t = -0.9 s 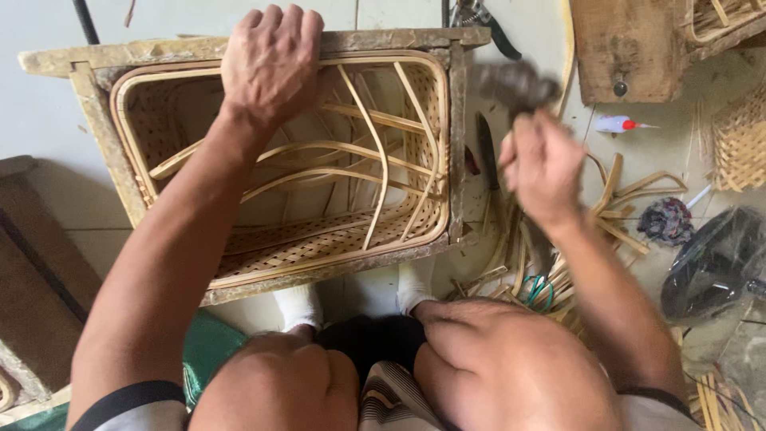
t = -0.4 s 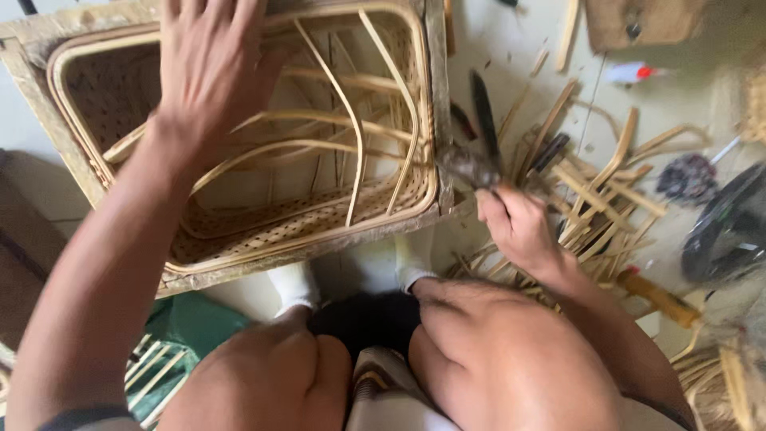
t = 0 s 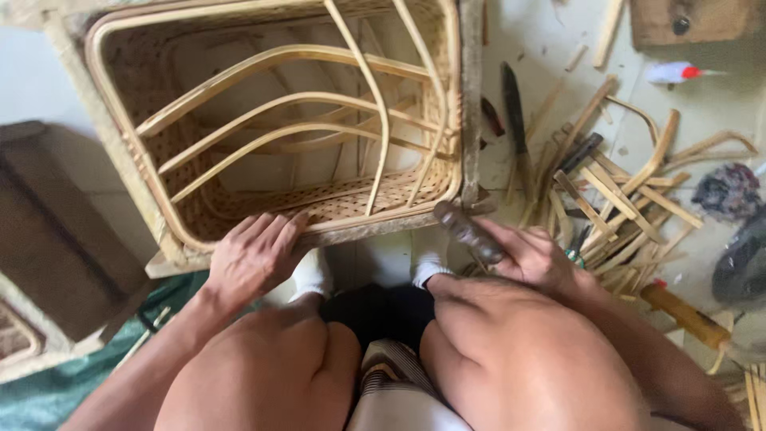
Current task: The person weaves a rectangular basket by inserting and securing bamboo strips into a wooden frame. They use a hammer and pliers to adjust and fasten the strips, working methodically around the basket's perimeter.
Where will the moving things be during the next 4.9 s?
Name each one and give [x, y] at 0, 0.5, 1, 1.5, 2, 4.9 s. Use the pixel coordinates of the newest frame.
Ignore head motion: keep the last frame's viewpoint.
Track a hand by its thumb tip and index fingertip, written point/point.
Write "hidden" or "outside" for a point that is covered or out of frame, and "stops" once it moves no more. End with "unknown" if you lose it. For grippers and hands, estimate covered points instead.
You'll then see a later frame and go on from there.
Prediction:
hammer: [481, 242] [553, 207] [480, 221] [465, 219] stops
woven basket in wooden frame: [281, 120] [272, 119] [277, 103] [285, 104] [299, 108] [319, 155]
left hand: [290, 238]/[298, 216] [293, 241]/[305, 208] [294, 236]/[310, 195] [315, 236]/[301, 224] [310, 232]/[313, 220] unknown
right hand: [487, 247]/[482, 218] [523, 217]/[526, 208] [466, 226]/[475, 212] outside outside [437, 390]/[432, 348]

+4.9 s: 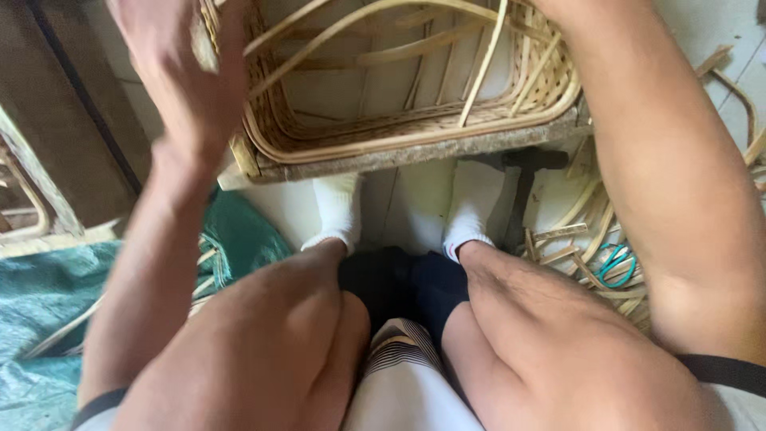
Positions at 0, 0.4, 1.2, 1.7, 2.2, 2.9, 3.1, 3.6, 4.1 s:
woven basket in wooden frame: [401, 48] [407, 94] outside outside outside outside [404, 16] [384, 21] [374, 20]
bunch of flat bamboo strips: hidden hidden [431, 17] outside outside outside outside outside hidden
thin curved bamboo strip: [491, 48] [491, 48] hidden hidden hidden hidden hidden [731, 10] hidden
right hand: [492, 349]/[491, 302] [505, 394]/[496, 359] outside outside outside outside outside outside [688, 34]/[675, 55]

